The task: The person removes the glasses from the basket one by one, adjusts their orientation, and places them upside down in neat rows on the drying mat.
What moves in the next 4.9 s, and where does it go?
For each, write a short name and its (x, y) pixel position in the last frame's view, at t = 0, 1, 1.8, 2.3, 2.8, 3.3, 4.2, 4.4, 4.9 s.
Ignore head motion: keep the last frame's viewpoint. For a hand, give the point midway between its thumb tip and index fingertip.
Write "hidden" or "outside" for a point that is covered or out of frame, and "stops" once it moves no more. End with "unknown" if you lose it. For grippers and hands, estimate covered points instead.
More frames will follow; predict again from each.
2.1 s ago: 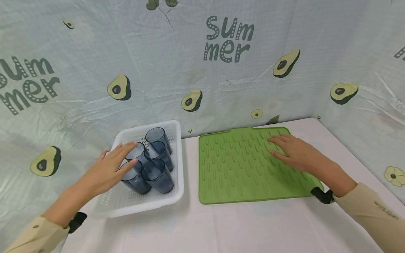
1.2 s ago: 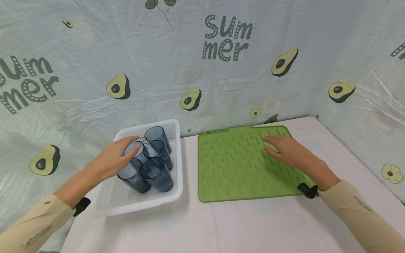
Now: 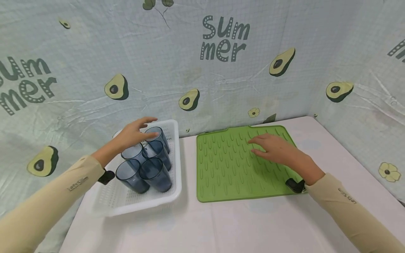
translucent blue drinking glass: (157, 140) (157, 140) (157, 140) (157, 140) (157, 140) (160, 138) (162, 136) (162, 135) (159, 132)
right hand: (247, 147) (243, 151) (237, 152) (229, 151) (226, 151) (222, 150) (211, 149) stops

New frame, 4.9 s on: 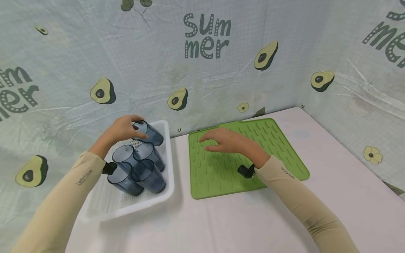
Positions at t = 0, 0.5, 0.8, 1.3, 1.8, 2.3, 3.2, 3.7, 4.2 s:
translucent blue drinking glass: (148, 133) (144, 132) (142, 131) (139, 131) (143, 133) (149, 132) (168, 137) (174, 140) (178, 140)
left hand: (144, 128) (137, 127) (136, 126) (131, 129) (133, 130) (138, 131) (154, 137) (158, 139) (161, 139)

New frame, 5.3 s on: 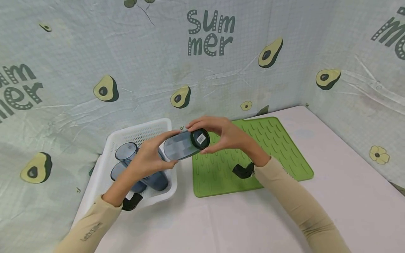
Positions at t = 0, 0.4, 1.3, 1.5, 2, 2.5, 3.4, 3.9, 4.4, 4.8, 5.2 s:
translucent blue drinking glass: (186, 144) (190, 139) (200, 133) (201, 132) (205, 131) (206, 131) (208, 133) stops
left hand: (176, 147) (180, 144) (156, 133) (149, 135) (138, 138) (131, 142) (128, 148) stops
right hand: (193, 142) (187, 137) (193, 131) (194, 131) (197, 129) (197, 130) (200, 131) stops

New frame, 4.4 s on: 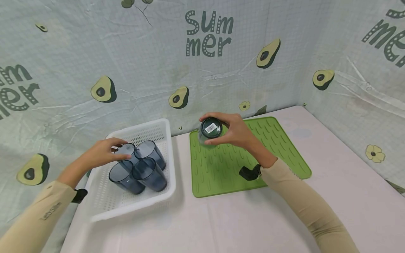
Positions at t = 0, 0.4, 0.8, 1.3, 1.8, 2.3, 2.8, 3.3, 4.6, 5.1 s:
translucent blue drinking glass: (210, 131) (210, 133) (209, 132) (211, 129) (209, 130) (207, 130) (207, 129) (206, 130) (203, 125) (201, 126)
translucent blue drinking glass: (130, 157) (129, 156) (127, 155) (128, 152) stops
left hand: (128, 150) (127, 150) (125, 149) (124, 145) (125, 146) (124, 144) (127, 142) (124, 145) stops
right hand: (201, 132) (200, 134) (200, 134) (202, 130) (199, 131) (198, 132) (198, 131) (197, 131) (194, 121) (192, 120)

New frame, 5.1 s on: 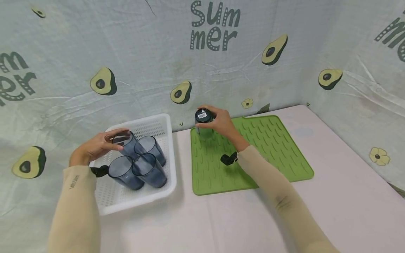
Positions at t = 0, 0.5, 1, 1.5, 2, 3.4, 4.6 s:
translucent blue drinking glass: (128, 144) (128, 144) (128, 144) (129, 144) (129, 143) (123, 127) (133, 120)
left hand: (123, 140) (124, 139) (125, 140) (125, 139) (125, 139) (120, 124) (132, 119)

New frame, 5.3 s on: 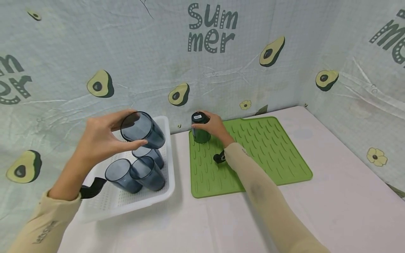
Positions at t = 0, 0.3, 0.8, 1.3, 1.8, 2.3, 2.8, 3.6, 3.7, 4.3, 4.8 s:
translucent blue drinking glass: (142, 130) (147, 131) (159, 137) (167, 141) (171, 147) (176, 146) (180, 144) (182, 138) (182, 137) (184, 137) (188, 145)
left hand: (139, 131) (143, 132) (154, 137) (162, 142) (168, 146) (174, 147) (176, 145) (170, 137) (169, 135) (168, 135) (170, 148)
right hand: (192, 119) (192, 119) (192, 119) (191, 119) (192, 120) (195, 119) (198, 130) (196, 140) (196, 139) (195, 139) (198, 144)

